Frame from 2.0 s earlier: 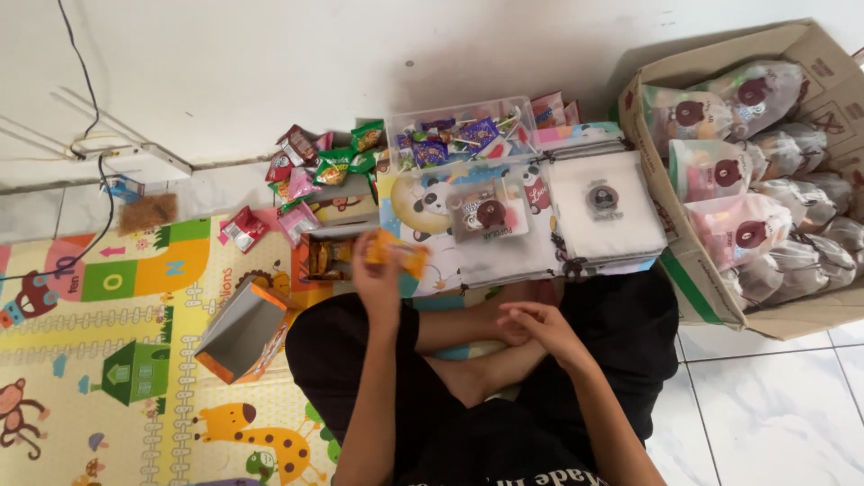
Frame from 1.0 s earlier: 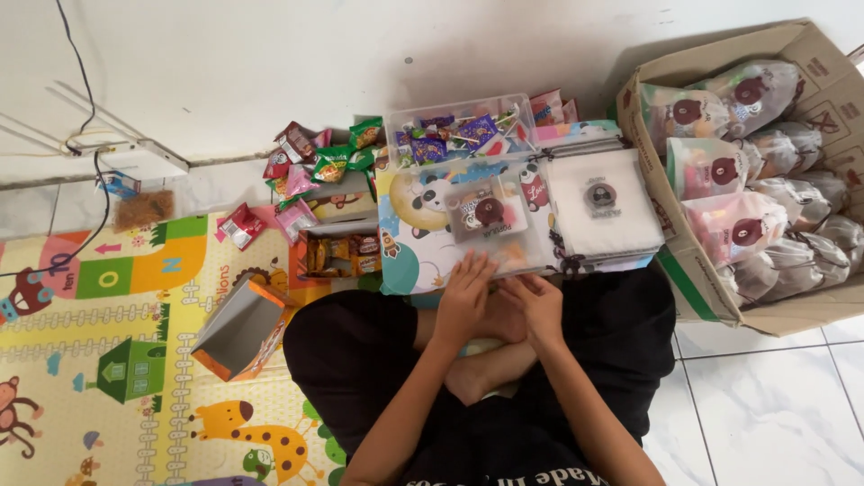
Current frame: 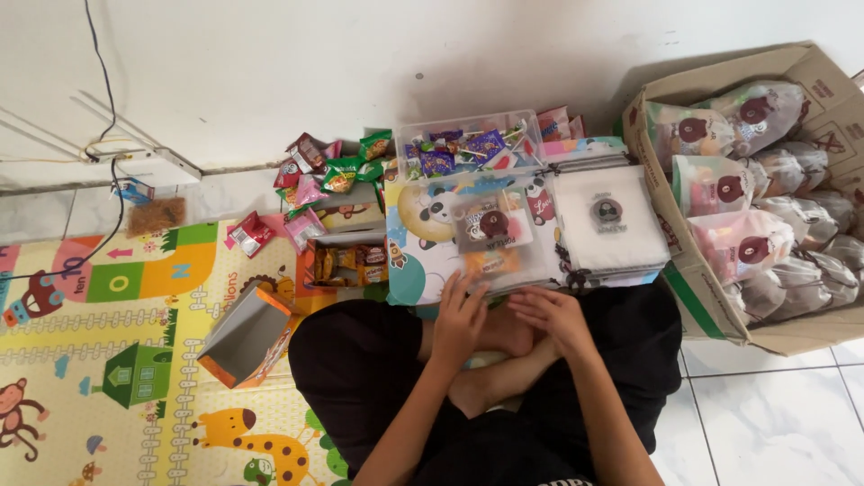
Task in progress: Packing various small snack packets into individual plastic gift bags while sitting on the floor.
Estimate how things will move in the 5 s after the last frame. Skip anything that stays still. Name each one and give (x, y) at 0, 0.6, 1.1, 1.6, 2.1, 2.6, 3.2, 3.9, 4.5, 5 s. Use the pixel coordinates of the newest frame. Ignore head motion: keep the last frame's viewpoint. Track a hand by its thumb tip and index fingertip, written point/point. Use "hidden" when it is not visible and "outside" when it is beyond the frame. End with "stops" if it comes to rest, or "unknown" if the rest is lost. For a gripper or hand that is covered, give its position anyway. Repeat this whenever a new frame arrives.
filled frosted bear gift bag: (494, 228) (495, 230) (492, 226) (461, 237) (446, 253) (446, 253) (446, 252) (444, 252) (446, 259) (440, 263)
left hand: (482, 300)/(488, 282) (473, 295)/(464, 287) (429, 284)/(422, 287) (348, 279)/(323, 265) (423, 309)/(424, 297) (436, 302)/(435, 290) (420, 302)/(424, 286) (401, 299)/(397, 284) (402, 289)/(406, 288) (398, 293)/(398, 300)
right hand: (529, 298)/(525, 289) (564, 282)/(557, 279) (586, 278)/(581, 277) (552, 277)/(552, 259) (474, 348)/(467, 334) (483, 293)/(489, 266) (486, 286)/(489, 275) (490, 295)/(490, 283) (478, 298)/(485, 293) (465, 311)/(478, 306)

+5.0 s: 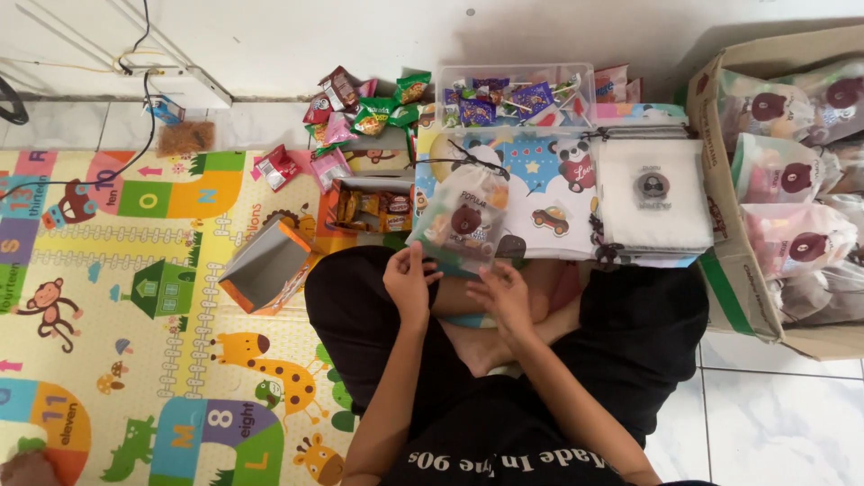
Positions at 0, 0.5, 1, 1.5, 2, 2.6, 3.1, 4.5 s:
filled frosted bear gift bag: (463, 216) (461, 213) (456, 206) (456, 206) (457, 211) (438, 219) (489, 252) (548, 284)
left hand: (416, 242)/(415, 250) (419, 239)/(415, 242) (416, 241)/(412, 240) (414, 240)/(406, 237) (409, 231)/(404, 229) (388, 242)/(394, 244) (423, 248)/(429, 252) (483, 266)/(493, 273)
right hand: (482, 268)/(497, 265) (478, 264)/(470, 268) (482, 258)/(479, 256) (492, 260)/(490, 257) (479, 259)/(474, 264) (503, 260)/(494, 276) (544, 224)/(535, 223) (631, 262)/(606, 271)

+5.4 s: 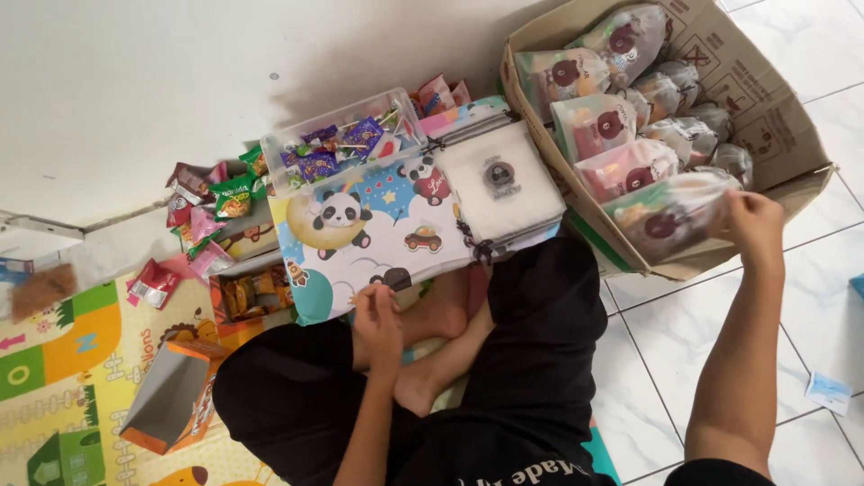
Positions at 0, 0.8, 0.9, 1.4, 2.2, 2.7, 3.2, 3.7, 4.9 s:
frosted bear drawstring bag: (501, 178) (500, 176) (500, 178) (451, 170) (404, 204) stops
left hand: (383, 292)/(384, 285) (347, 261)/(326, 238) (347, 261)/(326, 239) (343, 258)/(323, 239) (339, 259)/(321, 238) (339, 256)/(319, 233) (286, 217)/(268, 165) (250, 223)/(247, 197) (315, 208)/(313, 215)
right hand: (731, 190)/(723, 198) (513, 235)/(503, 226) (518, 229)/(509, 221) (502, 219)/(502, 219) (448, 258)/(449, 284) (394, 250)/(396, 225) (404, 262)/(401, 233) (404, 260)/(403, 233) (398, 253)/(398, 229)

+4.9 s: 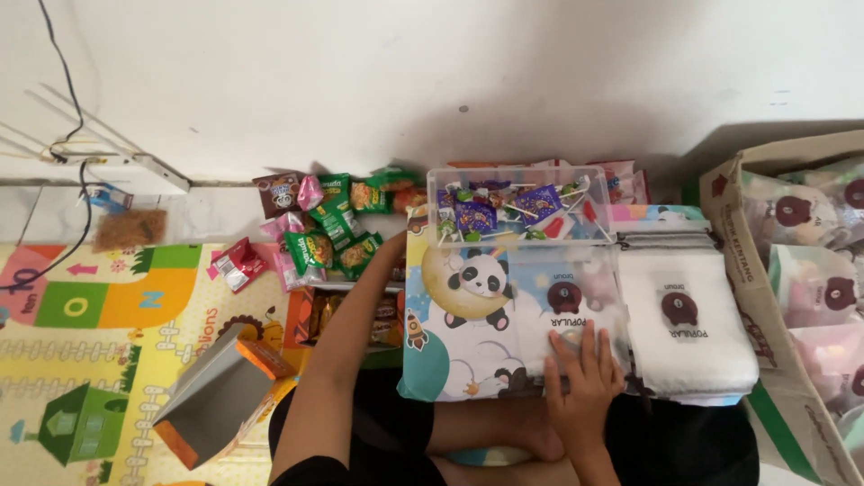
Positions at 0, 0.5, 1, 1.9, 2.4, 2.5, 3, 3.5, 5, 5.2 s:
frosted bear drawstring bag: (567, 305) (567, 305) (567, 305) (569, 316) (548, 306) (547, 306) (534, 317) (536, 339) (556, 367) (553, 371)
red snack packet: hidden hidden (378, 203) (643, 380) (617, 390) (601, 392) (592, 395) (557, 364) (535, 331) (528, 340)
left hand: (425, 240)/(417, 244) (412, 225)/(405, 209) (364, 213)/(360, 206) (579, 405)/(588, 386) (562, 381)/(549, 376) (558, 377)/(549, 374) (557, 397)/(554, 393) (568, 432)/(560, 424) (532, 414)/(516, 368) (524, 413)/(502, 363)
right hand: (547, 362)/(554, 334) (553, 365)/(560, 337) (556, 363)/(562, 335) (653, 398)/(664, 375) (644, 407)/(636, 395) (623, 404)/(621, 394) (608, 400)/(604, 397) (581, 403)/(579, 391) (596, 401)/(592, 383) (599, 399)/(593, 380)

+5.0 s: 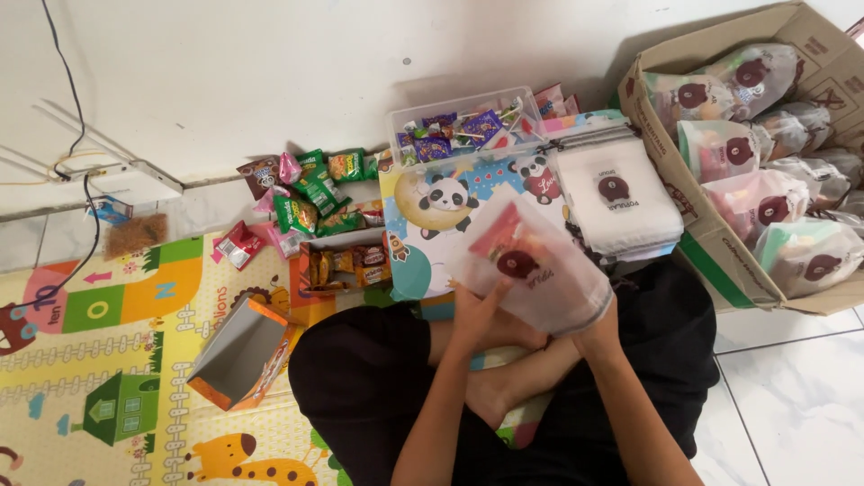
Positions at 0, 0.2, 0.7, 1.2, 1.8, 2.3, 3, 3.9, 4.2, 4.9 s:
frosted bear drawstring bag: (531, 267) (529, 274) (530, 272) (532, 270) (530, 247) (516, 252) (510, 248) (511, 246) (507, 241) (509, 234)
red snack packet: (508, 243) (504, 252) (503, 248) (516, 235) (521, 221) (511, 225) (505, 222) (509, 219) stops
left hand: (508, 289)/(491, 260) (504, 296)/(481, 265) (496, 289)/(485, 264) (497, 280)/(495, 279) (509, 279)/(506, 266) (490, 273)/(466, 255) (492, 274)/(465, 260) (495, 268)/(467, 254) (476, 269)/(455, 247) (487, 305)/(495, 252)
right hand: (568, 287)/(563, 276) (570, 285)/(564, 273) (563, 287)/(557, 273) (567, 292)/(558, 275) (559, 282)/(550, 263) (563, 280)/(552, 260) (555, 288)/(555, 259) (558, 275)/(549, 252) (555, 276)/(547, 246) (563, 283)/(578, 279)

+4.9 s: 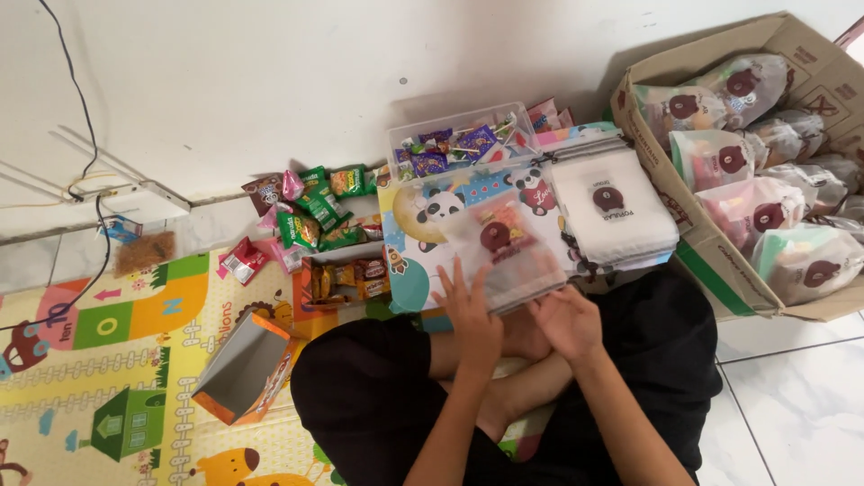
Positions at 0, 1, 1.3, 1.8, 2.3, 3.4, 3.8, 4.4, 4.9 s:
pink snack packet: hidden hidden hidden hidden hidden (313, 223) (426, 255) (559, 300) (527, 338)
left hand: (482, 318)/(488, 265) (506, 318)/(442, 253) (500, 314)/(441, 252) (399, 290)/(380, 269) (309, 249)/(305, 240) (287, 218)/(309, 213) (416, 235)/(418, 253) (509, 304)/(497, 286) (501, 305)/(500, 301)
right hand: (556, 294)/(570, 291) outside/(542, 439) outside/(538, 466) (515, 381)/(493, 371) (531, 343)/(517, 330) (532, 340)/(530, 336) (510, 335)/(502, 329) (561, 312)/(563, 306) (538, 345)/(540, 325)

